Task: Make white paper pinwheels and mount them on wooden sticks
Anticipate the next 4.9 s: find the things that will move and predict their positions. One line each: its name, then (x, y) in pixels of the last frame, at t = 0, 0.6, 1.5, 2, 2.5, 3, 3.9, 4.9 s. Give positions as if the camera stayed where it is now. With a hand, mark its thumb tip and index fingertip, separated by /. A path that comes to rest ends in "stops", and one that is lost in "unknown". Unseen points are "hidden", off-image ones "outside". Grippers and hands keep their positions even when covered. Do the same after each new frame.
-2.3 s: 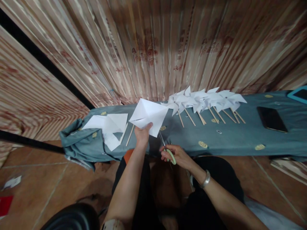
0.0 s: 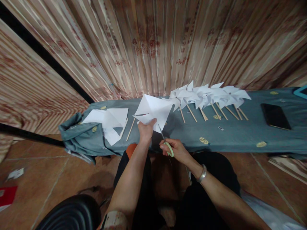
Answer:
white paper square with diagonal slits: (153, 112) (155, 112) (157, 113) (158, 113) (159, 114) stops
left hand: (156, 119)/(152, 114) (158, 119)/(154, 115) (157, 120)/(155, 115) (158, 121)/(156, 117) stops

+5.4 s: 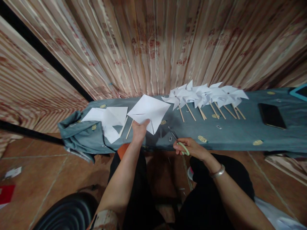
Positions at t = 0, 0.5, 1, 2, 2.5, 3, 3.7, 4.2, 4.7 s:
white paper square with diagonal slits: (148, 112) (167, 126) (172, 124) (152, 112) (154, 111) (155, 111) (155, 111) (156, 112) (157, 112)
scissors with light green handles: (178, 142) (192, 125) (194, 123) (175, 140) (171, 142) stops
left hand: (150, 120)/(147, 116) (159, 129)/(161, 127) (164, 124)/(162, 118) (144, 115)/(146, 111) (147, 112)/(147, 110) (148, 112)/(147, 110) (147, 113)/(146, 110) (149, 114)/(148, 111) (149, 115)/(149, 112)
right hand: (173, 148)/(175, 148) (187, 124)/(185, 125) (183, 126)/(185, 123) (171, 140)/(168, 144) (168, 145)/(164, 148) stops

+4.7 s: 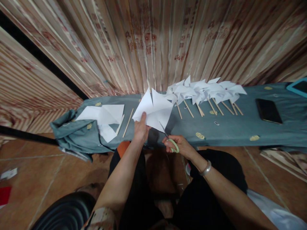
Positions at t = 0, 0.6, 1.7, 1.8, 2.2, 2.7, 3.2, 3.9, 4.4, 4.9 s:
white paper square with diagonal slits: (154, 110) (156, 110) (159, 112) (159, 112) (159, 112) (159, 112) (155, 111) (152, 111) (158, 112) (160, 113)
scissors with light green handles: (168, 138) (168, 136) (169, 135) (170, 135) (170, 135) (170, 135) (170, 139) (182, 136) (173, 136) (171, 136)
left hand: (146, 112)/(146, 109) (147, 113)/(148, 111) (151, 114)/(152, 113) (151, 113)/(152, 113) (151, 113)/(152, 112) (150, 114)/(151, 113) (147, 113)/(148, 111) (144, 112)/(145, 111) (149, 114)/(150, 111) (151, 114)/(152, 113)
right hand: (164, 143)/(164, 145) (163, 141)/(163, 143) (164, 139)/(165, 143) (164, 138)/(165, 142) (163, 138)/(168, 144) (165, 137)/(166, 145) (165, 142)/(166, 149) (189, 142)/(175, 148) (173, 138)/(168, 145) (170, 137)/(166, 143)

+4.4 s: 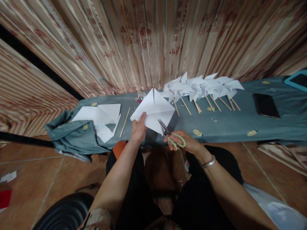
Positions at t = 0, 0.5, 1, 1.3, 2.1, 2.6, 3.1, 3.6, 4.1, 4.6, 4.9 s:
white paper square with diagonal slits: (154, 111) (156, 111) (156, 110) (156, 110) (157, 111) (156, 111) (156, 111) (145, 111) (160, 121) (163, 123) (166, 113)
scissors with light green handles: (169, 134) (167, 134) (167, 132) (167, 132) (167, 132) (167, 132) (167, 132) (180, 134) (190, 117) (184, 119) (185, 116)
left hand: (145, 112)/(146, 110) (147, 113)/(148, 111) (147, 113)/(149, 112) (148, 112)/(149, 112) (148, 112)/(149, 111) (148, 112)/(150, 112) (148, 112)/(149, 112) (137, 112)/(137, 109) (151, 117)/(150, 116) (145, 113)/(153, 115) (156, 120)/(156, 115)
right hand: (169, 136)/(165, 144) (166, 135)/(163, 142) (163, 134)/(161, 140) (163, 134)/(161, 140) (163, 133)/(161, 139) (163, 134)/(161, 139) (163, 134)/(160, 139) (181, 137)/(173, 141) (180, 119)/(183, 116) (174, 124)/(177, 120) (175, 116)/(178, 115)

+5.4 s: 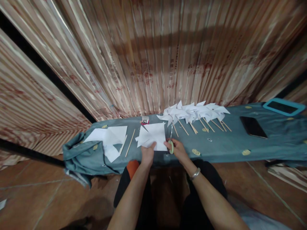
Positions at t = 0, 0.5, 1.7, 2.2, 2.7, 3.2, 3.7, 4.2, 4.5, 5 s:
white paper square with diagonal slits: (153, 136) (146, 133) (152, 133) (153, 133) (155, 134) (155, 133) (156, 133) (157, 134) (158, 135) (159, 136)
scissors with light green handles: (171, 142) (172, 162) (169, 161) (169, 160) (169, 160) (169, 159) (170, 158) stops
left hand: (156, 141)/(151, 135) (150, 138)/(148, 136) (155, 138)/(153, 136) (155, 138)/(154, 137) (157, 139)/(155, 137) (157, 139)/(155, 137) (159, 140)/(156, 138) (160, 142)/(156, 139) (160, 142)/(156, 139) (162, 143)/(158, 139)
right hand: (163, 143)/(165, 143) (165, 167)/(167, 171) (164, 163)/(167, 169) (164, 165)/(166, 168) (164, 163)/(166, 167) (163, 163)/(166, 166) (164, 162)/(166, 165) (164, 161)/(166, 164) (164, 161)/(166, 163) (163, 159)/(165, 160)

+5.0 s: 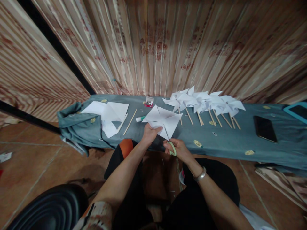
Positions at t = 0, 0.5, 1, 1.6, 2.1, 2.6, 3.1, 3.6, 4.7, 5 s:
white paper square with diagonal slits: (163, 119) (163, 120) (164, 120) (164, 120) (163, 121) (153, 118) (159, 127) (163, 131) (161, 132) (160, 132)
scissors with light green handles: (170, 142) (170, 141) (170, 141) (170, 141) (170, 141) (173, 146) (191, 129) (190, 127) stops
left hand: (164, 128)/(160, 123) (164, 128)/(161, 124) (164, 129)/(161, 125) (164, 129)/(162, 124) (164, 128)/(161, 125) (156, 123)/(152, 120) (159, 133)/(156, 128) (160, 132)/(153, 119) (156, 141)/(157, 132) (144, 130)/(145, 124)
right hand: (163, 144)/(164, 145) (163, 143)/(163, 143) (163, 143)/(166, 149) (163, 143)/(167, 149) (163, 143)/(167, 148) (166, 150)/(170, 148) (191, 133)/(195, 132) (189, 130)/(193, 130) (187, 133)/(190, 131) (188, 132)/(191, 127)

